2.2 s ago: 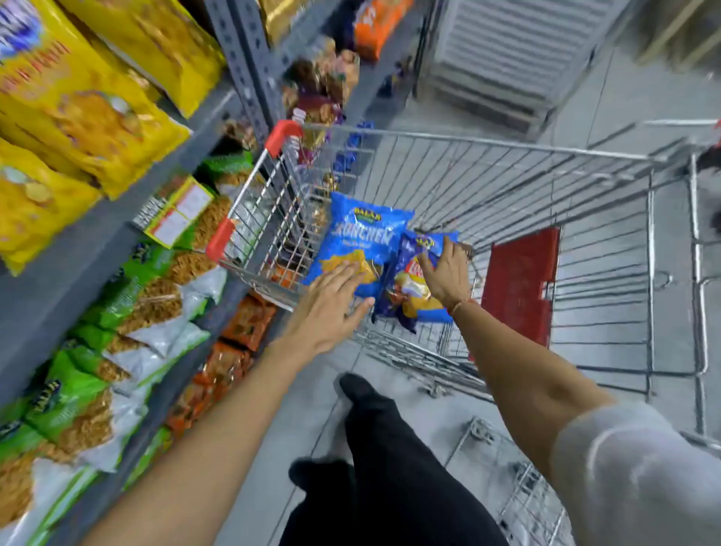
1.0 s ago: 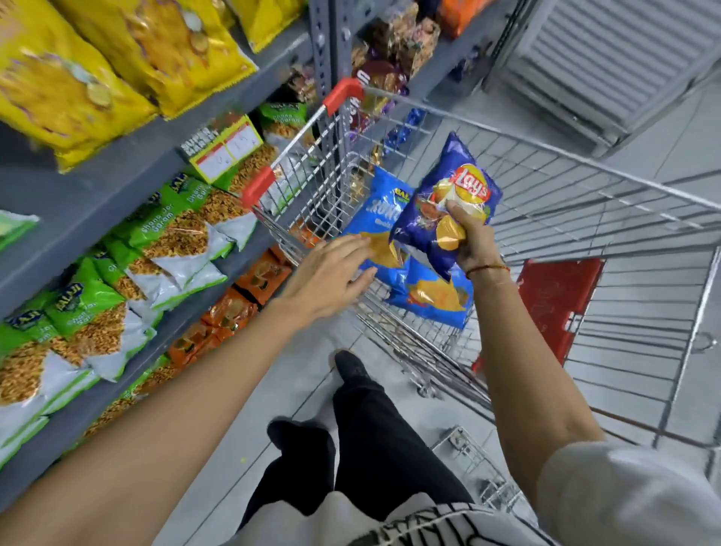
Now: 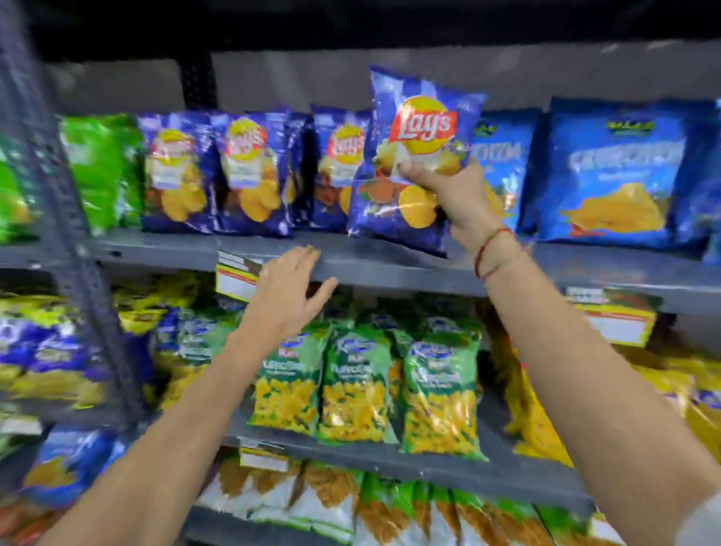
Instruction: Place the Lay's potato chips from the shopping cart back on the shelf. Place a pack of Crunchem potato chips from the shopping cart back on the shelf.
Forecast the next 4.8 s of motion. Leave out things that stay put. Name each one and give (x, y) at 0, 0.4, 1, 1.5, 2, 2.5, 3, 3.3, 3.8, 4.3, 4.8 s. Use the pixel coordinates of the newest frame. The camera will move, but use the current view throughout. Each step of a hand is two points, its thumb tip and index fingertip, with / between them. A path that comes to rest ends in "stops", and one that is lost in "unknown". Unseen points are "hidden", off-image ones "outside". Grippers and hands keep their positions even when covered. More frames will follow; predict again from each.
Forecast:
dark blue Lay's chips bag: (415, 161) (351, 182) (356, 186) stops
blue Crunchem chips bag: outside outside outside outside outside outside outside outside outside outside (651, 180)
left hand: (336, 279)/(316, 249) (329, 274)/(319, 248) (346, 276)/(340, 258) (620, 415)/(619, 399) outside outside outside outside outside outside/(673, 167) (647, 205)/(571, 177)
right hand: (399, 176)/(412, 161) (342, 193)/(363, 176) (373, 179)/(404, 173) outside outside outside outside outside outside outside (671, 185)/(699, 179)

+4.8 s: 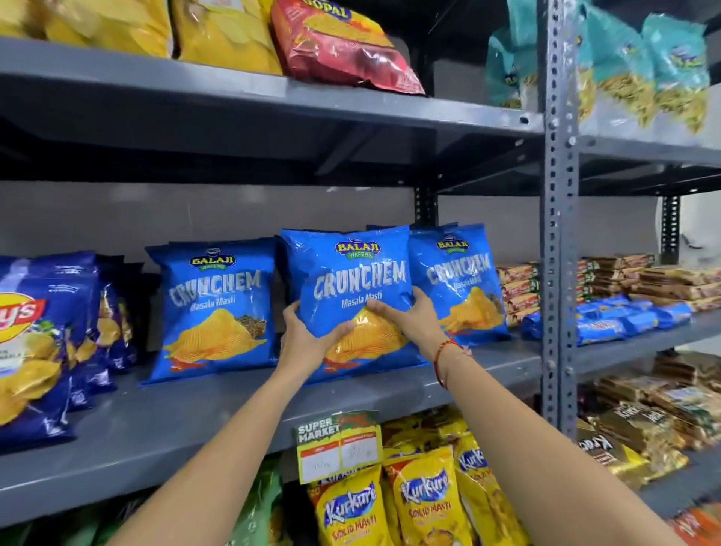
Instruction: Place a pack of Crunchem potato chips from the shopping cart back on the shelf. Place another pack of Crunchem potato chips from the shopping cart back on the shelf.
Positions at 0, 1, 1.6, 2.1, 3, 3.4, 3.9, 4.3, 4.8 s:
blue Crunchem chips bag: outside outside outside outside outside (579, 444) (315, 284) (204, 301) (210, 319)
left hand: (354, 321)/(301, 300) outside outside outside outside (528, 533)/(522, 484) (283, 365)/(271, 330) (181, 367)/(173, 335) (180, 377)/(148, 335)
right hand: (367, 301)/(391, 290) outside outside outside outside (626, 507)/(629, 471) (338, 302)/(387, 274) (219, 308)/(255, 291) (221, 324)/(281, 296)

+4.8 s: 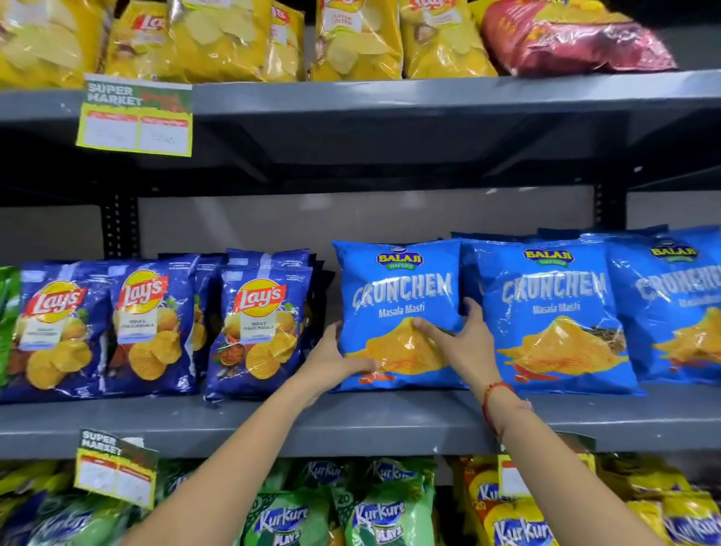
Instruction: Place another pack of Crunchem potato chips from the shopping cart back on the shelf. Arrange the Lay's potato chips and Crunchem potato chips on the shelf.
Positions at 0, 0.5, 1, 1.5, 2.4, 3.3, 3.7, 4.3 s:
dark blue Lay's chips bag: (259, 330) (259, 330) (272, 331) (260, 300) (268, 307) (252, 324) stops
left hand: (379, 364)/(346, 323) (256, 353)/(209, 300) (262, 384)/(244, 341) (226, 375)/(235, 360) (218, 388)/(198, 403) (200, 399)/(191, 382) (232, 344)/(220, 327) (389, 328)/(356, 312)
right hand: (413, 320)/(460, 298) (266, 319)/(309, 291) (242, 332)/(273, 318) (247, 298)/(260, 287) (253, 311)/(265, 295) (241, 307)/(288, 316) (297, 289)/(331, 289) (429, 301)/(459, 296)

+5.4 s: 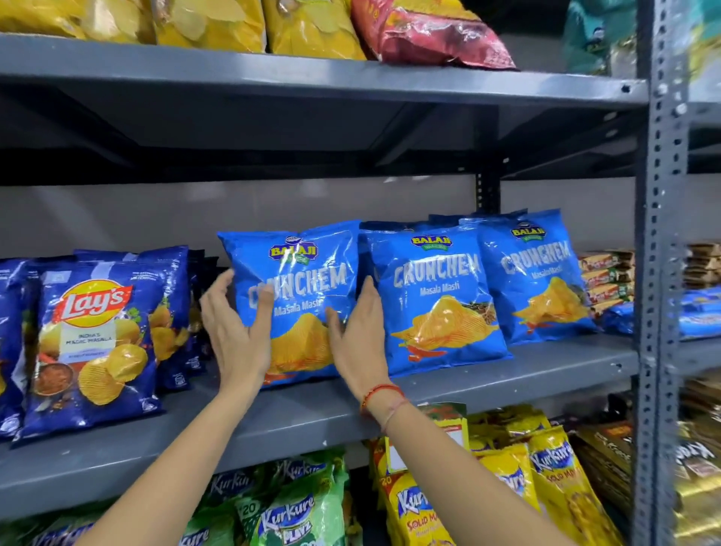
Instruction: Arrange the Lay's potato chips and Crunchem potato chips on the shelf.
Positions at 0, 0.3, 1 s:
left hand: (266, 286)/(234, 272) (391, 297)/(364, 262) (433, 317)/(407, 303)
right hand: (330, 305)/(369, 275) (435, 273)/(462, 257) (455, 300)/(462, 290)

